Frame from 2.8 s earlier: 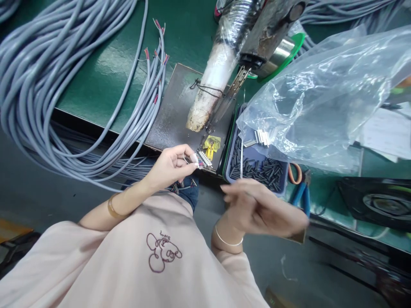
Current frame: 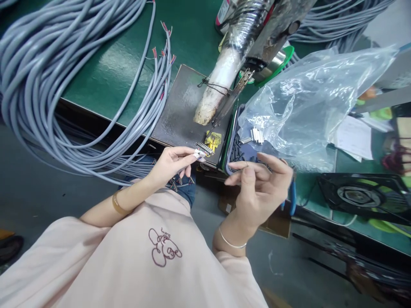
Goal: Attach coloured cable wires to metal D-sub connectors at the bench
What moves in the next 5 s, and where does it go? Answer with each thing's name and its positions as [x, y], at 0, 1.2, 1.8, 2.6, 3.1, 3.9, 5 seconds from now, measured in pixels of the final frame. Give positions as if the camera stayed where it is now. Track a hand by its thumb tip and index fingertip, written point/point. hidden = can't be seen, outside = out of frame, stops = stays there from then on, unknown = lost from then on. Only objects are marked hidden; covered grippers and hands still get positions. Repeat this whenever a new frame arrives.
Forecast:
metal D-sub connector: [204, 150] [207, 136] [206, 137] [202, 139] [204, 135] [205, 139] [206, 160]
grey cable with coloured wires: [195, 156] [189, 144] [189, 146] [189, 144] [189, 144] [189, 147] [191, 164]
thin solder wire: [229, 152] hidden hidden [224, 131] [222, 127] [222, 127] [264, 166]
left hand: [205, 158]/[201, 159] [199, 141]/[202, 145] [198, 143]/[200, 147] [200, 147]/[198, 146] [200, 142]/[199, 143] [198, 146]/[199, 148] [200, 171]/[198, 167]
right hand: [245, 166]/[250, 161] [209, 147]/[210, 152] [208, 148]/[207, 157] [219, 153]/[221, 154] [212, 147]/[212, 153] [210, 147]/[210, 155] [271, 184]/[278, 165]

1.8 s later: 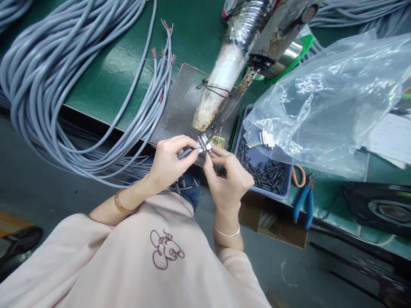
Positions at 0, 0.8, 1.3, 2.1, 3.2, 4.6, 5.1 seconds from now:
metal D-sub connector: [205, 143] [201, 145] [203, 141] [204, 145] [205, 168] hidden hidden
grey cable with coloured wires: [187, 152] [187, 150] [187, 150] [187, 154] [189, 171] hidden hidden
grey cable with coloured wires: hidden hidden hidden hidden hidden [201, 179] [172, 160]
thin solder wire: hidden [225, 138] [223, 132] [223, 133] [268, 181] hidden hidden
left hand: [197, 150]/[199, 154] [198, 154]/[196, 152] [198, 149]/[198, 150] [196, 153]/[198, 155] [198, 179]/[197, 174] [198, 199]/[201, 186] [177, 167]/[171, 166]
right hand: [207, 155]/[206, 165] [219, 161]/[221, 162] [211, 154]/[212, 161] [210, 155]/[209, 164] [276, 202]/[285, 181] [251, 152]/[254, 158] [275, 156]/[278, 167]

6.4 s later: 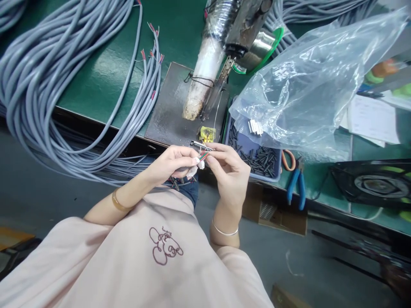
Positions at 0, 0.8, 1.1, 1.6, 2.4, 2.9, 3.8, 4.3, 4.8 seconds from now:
grey cable with coloured wires: [198, 160] [195, 157] [195, 160] [194, 160] [193, 168] [186, 157] [184, 140] [185, 136] [185, 136]
left hand: [204, 164]/[200, 169] [202, 163]/[191, 165] [202, 166]/[191, 167] [204, 167]/[190, 168] [200, 174]/[192, 171] [198, 161]/[186, 162] [196, 142]/[182, 146] [196, 140]/[184, 142] [197, 139]/[184, 142]
right hand: [206, 156]/[203, 154] [209, 156]/[205, 155] [200, 158]/[196, 157] [202, 159]/[200, 162] [200, 160]/[199, 165] [205, 161]/[203, 158] [202, 156]/[203, 162] [204, 151]/[202, 156] [203, 152]/[201, 158]

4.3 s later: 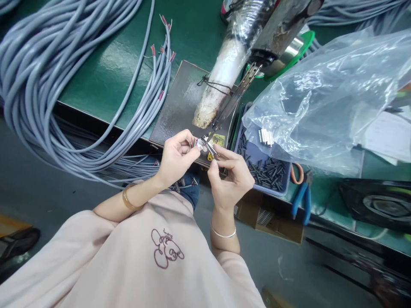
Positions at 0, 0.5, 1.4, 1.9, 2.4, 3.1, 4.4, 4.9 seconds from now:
metal D-sub connector: [209, 148] [208, 148] [208, 144] [209, 150] [206, 163] [201, 163] [208, 146] [210, 144]
grey cable with coloured wires: [194, 144] [194, 144] [194, 145] [195, 149] [197, 161] [191, 162] [194, 143] [195, 142]
left hand: [205, 149]/[192, 150] [206, 148]/[192, 150] [205, 149]/[196, 150] [204, 156]/[196, 152] [208, 170]/[198, 164] [206, 169]/[192, 164] [203, 148]/[192, 148] [203, 146]/[194, 148]
right hand: [212, 160]/[211, 167] [211, 162]/[209, 169] [210, 158]/[208, 162] [210, 161]/[209, 167] [209, 162]/[206, 164] [236, 169]/[231, 169] [210, 158]/[209, 164] [210, 157]/[209, 161]

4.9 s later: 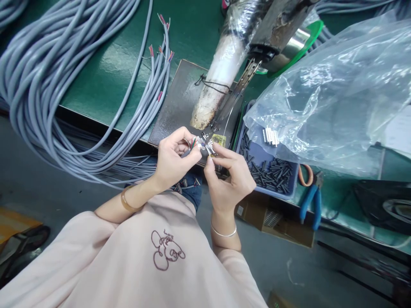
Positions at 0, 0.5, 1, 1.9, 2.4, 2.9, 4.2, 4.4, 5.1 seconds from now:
metal D-sub connector: [208, 145] [204, 149] [205, 146] [205, 144] [204, 148] [203, 156] [200, 174] [201, 171] [205, 165]
grey cable with coloured wires: [193, 144] [192, 149] [189, 152] [189, 152] [189, 155] [187, 159] [190, 177] [193, 173] [195, 169]
thin solder wire: [228, 122] [226, 126] [225, 126] [223, 127] [228, 126] hidden [227, 133] [229, 129] [227, 127]
left hand: [202, 148]/[192, 150] [204, 154]/[192, 153] [199, 152]/[195, 156] [198, 150]/[195, 156] [195, 153]/[194, 157] [195, 158]/[196, 157] [201, 186]/[195, 178] [201, 182]/[196, 175] [202, 176]/[197, 170]
right hand: [208, 159]/[208, 164] [210, 159]/[210, 164] [207, 158]/[206, 163] [205, 154]/[205, 160] [204, 158]/[204, 166] [203, 165]/[202, 173] [204, 174]/[201, 179] [207, 172]/[204, 176] [206, 172]/[206, 179]

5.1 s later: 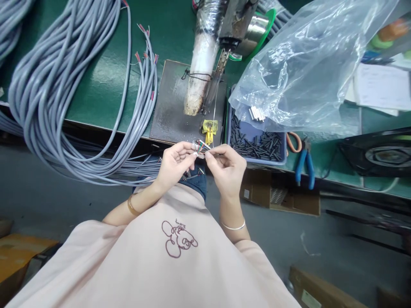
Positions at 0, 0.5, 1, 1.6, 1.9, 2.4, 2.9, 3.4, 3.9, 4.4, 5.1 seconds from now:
metal D-sub connector: [203, 146] [202, 146] [203, 152] [199, 152] [198, 154] [195, 146] [198, 143] [199, 142] [198, 137] [198, 128] [198, 126]
grey cable with coloured wires: [195, 151] [195, 151] [195, 158] [193, 154] [192, 156] [190, 151] [193, 148] [194, 148] [191, 142] [187, 133] [188, 131]
thin solder wire: [215, 110] [217, 108] [214, 107] [222, 126] [218, 130] [227, 133] [211, 119] [212, 130] [212, 113] [212, 111] [212, 109]
left hand: [203, 156]/[197, 153] [205, 156]/[196, 149] [206, 162]/[201, 152] [208, 158]/[194, 158] [210, 161]/[194, 159] [201, 154]/[187, 152] [206, 152]/[191, 152] [208, 154]/[194, 152] [201, 145]/[188, 146] [199, 136]/[187, 137] [196, 135]/[186, 135]
right hand: [206, 152]/[206, 159] [206, 151]/[206, 156] [203, 151]/[204, 155] [219, 151]/[215, 154] [203, 159]/[199, 157] [252, 161]/[258, 153] [210, 149]/[212, 153] [224, 146]/[226, 152] [205, 148]/[204, 154] [206, 140]/[207, 147] [205, 137]/[206, 145]

